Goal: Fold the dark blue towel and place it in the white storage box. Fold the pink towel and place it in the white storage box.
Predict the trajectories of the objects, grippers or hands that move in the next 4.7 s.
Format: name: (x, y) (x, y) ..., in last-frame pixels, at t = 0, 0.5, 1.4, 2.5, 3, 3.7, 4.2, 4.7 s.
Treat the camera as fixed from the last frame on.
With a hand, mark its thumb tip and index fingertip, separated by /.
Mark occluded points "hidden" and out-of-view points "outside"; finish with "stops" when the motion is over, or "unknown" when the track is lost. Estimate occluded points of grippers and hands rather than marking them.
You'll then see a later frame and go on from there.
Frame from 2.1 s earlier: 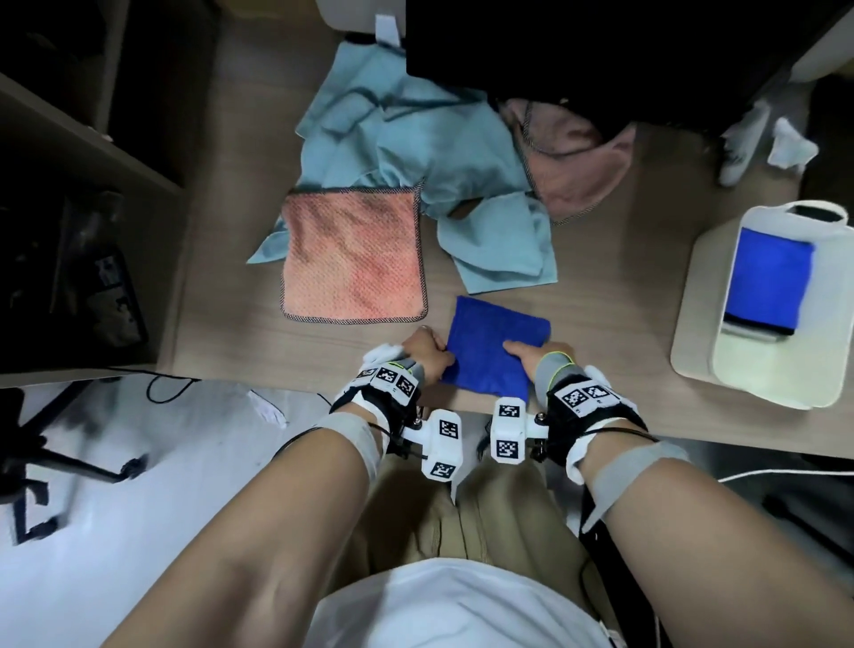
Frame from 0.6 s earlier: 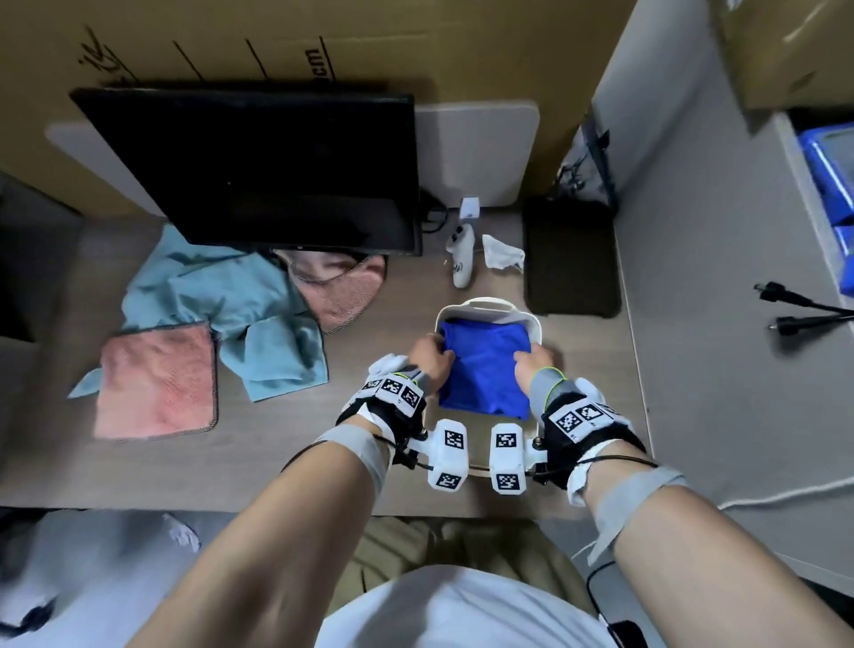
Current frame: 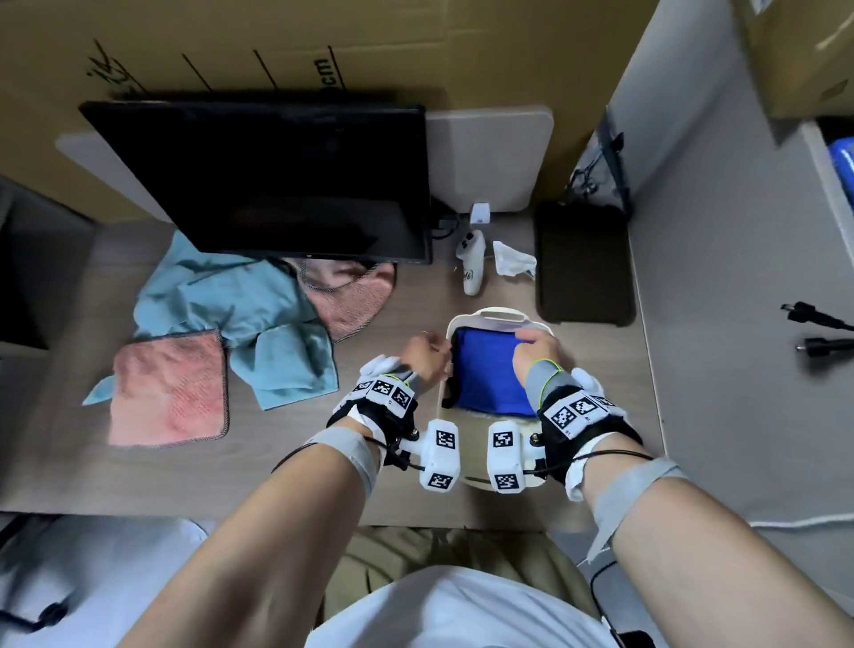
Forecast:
salmon pink towel: (168, 389) (168, 389) (170, 383) (227, 415) (233, 421) (178, 460) (185, 437) (199, 436)
left hand: (442, 351)/(447, 352) (374, 376)/(384, 374) (139, 426)/(122, 414) (141, 412)/(144, 412) (152, 431)/(156, 429) (103, 426)/(113, 428) (99, 430)/(114, 431) (135, 466)/(132, 450)
right hand: (521, 350)/(513, 334) (454, 376)/(450, 371) (189, 408)/(192, 415) (277, 409)/(248, 402) (262, 401)/(275, 405) (219, 425)/(236, 421) (244, 421)/(243, 421) (237, 447)/(262, 433)

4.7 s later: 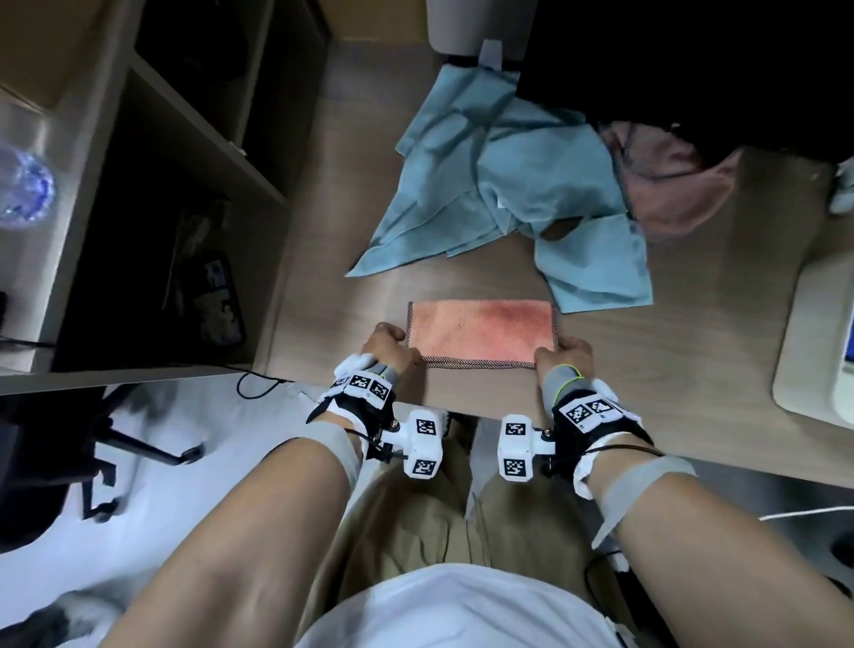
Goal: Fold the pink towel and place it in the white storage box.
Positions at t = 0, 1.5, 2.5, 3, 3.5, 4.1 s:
salmon pink towel: (480, 333) (536, 371) (490, 361) (528, 357) (688, 379) outside
left hand: (419, 355)/(404, 336) (484, 361)/(489, 341) (461, 346)/(457, 347) (493, 361)/(506, 343) (681, 372)/(676, 363) outside
right hand: (541, 353)/(557, 341) (584, 367)/(589, 371) (499, 346)/(522, 344) (537, 349)/(539, 340) (718, 372)/(717, 369) outside

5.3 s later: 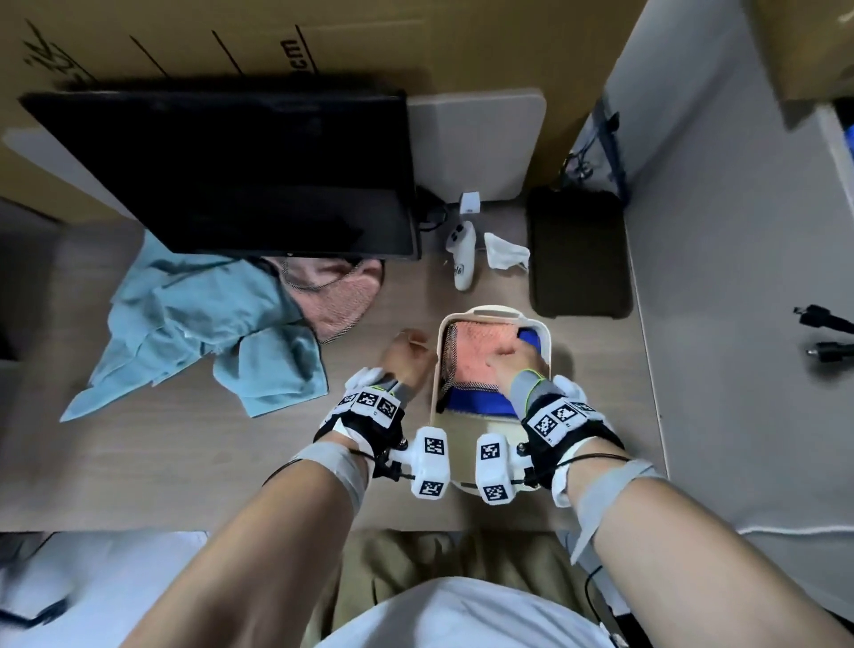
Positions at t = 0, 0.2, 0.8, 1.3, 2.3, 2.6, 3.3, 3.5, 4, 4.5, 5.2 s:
pale pink towel: (331, 291) (331, 291) (331, 291) (308, 299) (301, 428) (279, 432) (211, 424) (225, 426) (215, 362) (270, 481) (277, 468)
light blue towel: (272, 367) (272, 367) (272, 367) (230, 334) (238, 345) stops
left hand: (433, 355)/(429, 341) (406, 358)/(407, 347) (275, 350)/(276, 338) (265, 328)/(247, 309) (258, 385)/(262, 384) (232, 381)/(237, 405) (106, 375)/(124, 375) (128, 385)/(144, 390) (91, 347)/(118, 352) (199, 477)/(206, 486) (201, 451)/(196, 445)
right hand: (489, 359)/(487, 358) (462, 369)/(457, 329) (331, 339)/(339, 322) (313, 342)/(317, 332) (302, 426)/(326, 400) (294, 419)/(301, 421) (276, 417)/(273, 401) (274, 406)/(280, 400) (265, 351)/(271, 349) (335, 470)/(341, 480) (316, 454)/(361, 451)

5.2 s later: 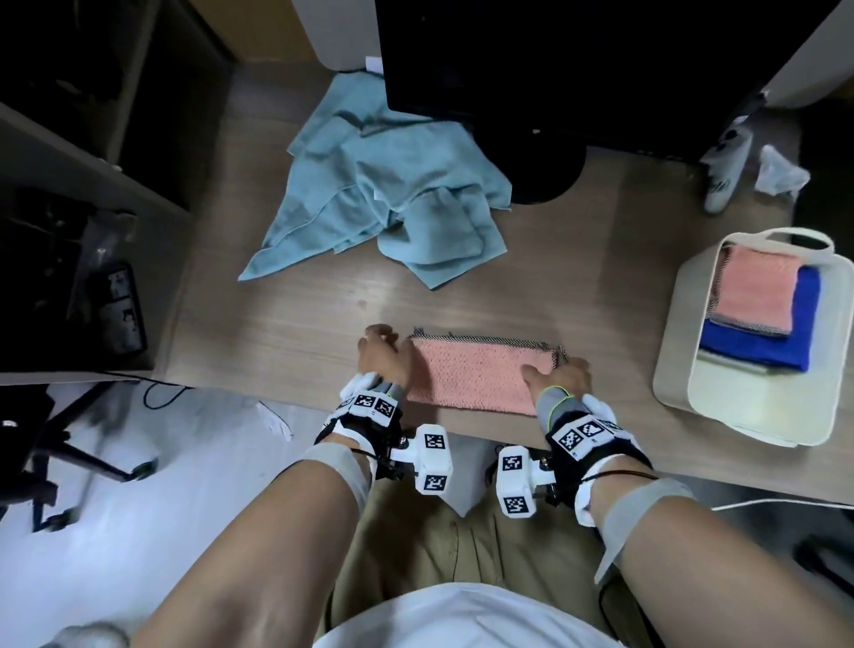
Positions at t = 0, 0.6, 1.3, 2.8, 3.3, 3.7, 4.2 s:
pale pink towel: (480, 373) (490, 379) (464, 380) (670, 320) (753, 327) (759, 309) (732, 288)
left hand: (405, 340)/(394, 333) (434, 379)/(438, 370) (431, 372)/(448, 376) (682, 339)/(690, 304) (757, 274)/(763, 301) (769, 280)/(751, 282) (767, 247)/(750, 238)
right hand: (521, 366)/(564, 372) (536, 384)/(559, 372) (484, 378)/(498, 361) (712, 317)/(712, 315) (834, 333)/(821, 348) (837, 302)/(830, 317) (780, 282)/(770, 293)

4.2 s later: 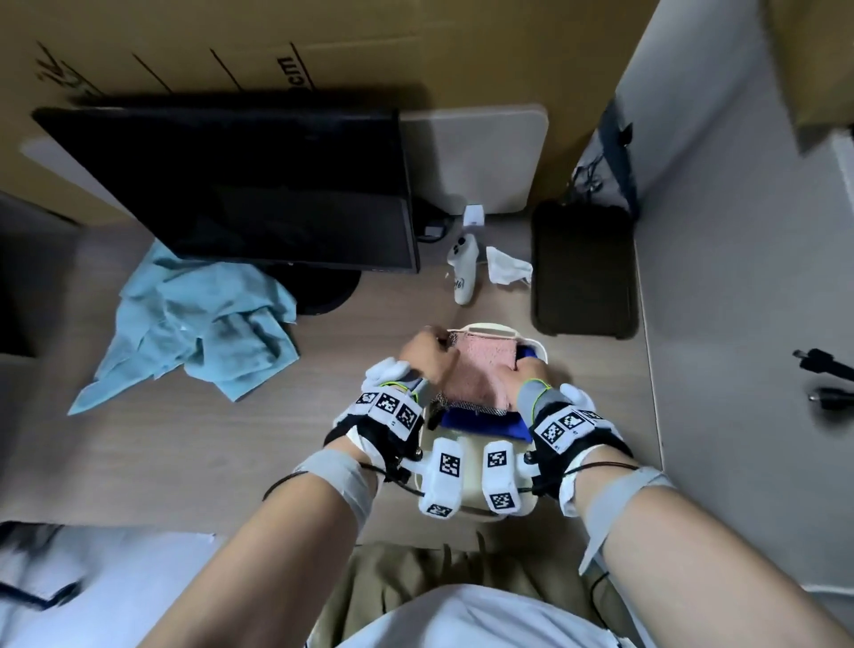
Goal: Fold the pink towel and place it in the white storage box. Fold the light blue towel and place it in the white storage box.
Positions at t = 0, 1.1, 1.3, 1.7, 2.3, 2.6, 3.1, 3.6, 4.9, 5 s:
pale pink towel: (479, 370) (482, 375) (456, 374) (473, 375) stops
light blue towel: (244, 351) (244, 351) (244, 351) (245, 350) (253, 365) (250, 400) (233, 439) (174, 424) (176, 280) (175, 284)
left hand: (452, 346)/(450, 337) (463, 363)/(469, 360) (398, 353)/(408, 347) (217, 363)/(228, 356) (207, 385)/(209, 353) (197, 388)/(189, 381) (156, 419)/(175, 404) (93, 392)/(116, 333) outside outside
right hand: (497, 366)/(504, 373) (497, 362)/(490, 360) (454, 349)/(448, 349) (267, 368)/(255, 364) (221, 360)/(231, 345) (215, 371)/(200, 369) (187, 403)/(176, 397) (88, 428)/(109, 377) (219, 268)/(239, 258) (242, 296)/(259, 283)

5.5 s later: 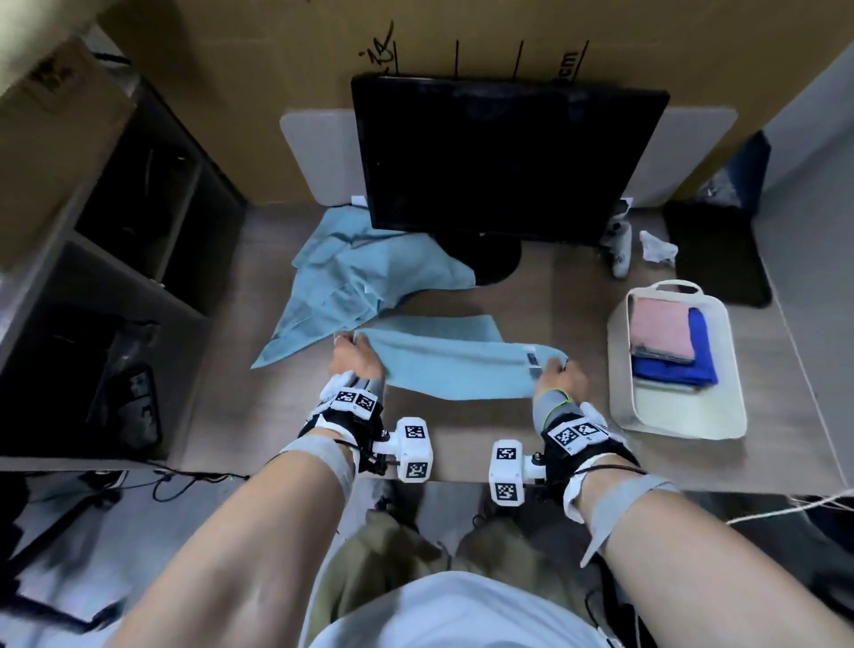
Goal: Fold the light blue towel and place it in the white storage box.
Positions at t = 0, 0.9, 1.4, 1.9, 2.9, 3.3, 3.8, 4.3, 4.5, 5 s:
light blue towel: (454, 361) (448, 262) (451, 399) (453, 397) (453, 385) (453, 384) (454, 381) (451, 385) stops
left hand: (358, 334)/(355, 341) (323, 233)/(324, 240) (354, 381)/(358, 390) (364, 363)/(366, 372) (385, 343)/(384, 342) (375, 335)/(374, 332) (373, 317)/(366, 320) (402, 400)/(403, 397) (370, 399)/(372, 391) (440, 412)/(443, 415)
right hand: (560, 361)/(557, 371) (579, 228)/(565, 251) (546, 387)/(546, 398) (541, 375)/(543, 383) (524, 371)/(530, 380) (532, 362)/(539, 372) (536, 369)/(544, 368) (480, 410)/(480, 407) (510, 414)/(508, 427) (504, 412)/(506, 414)

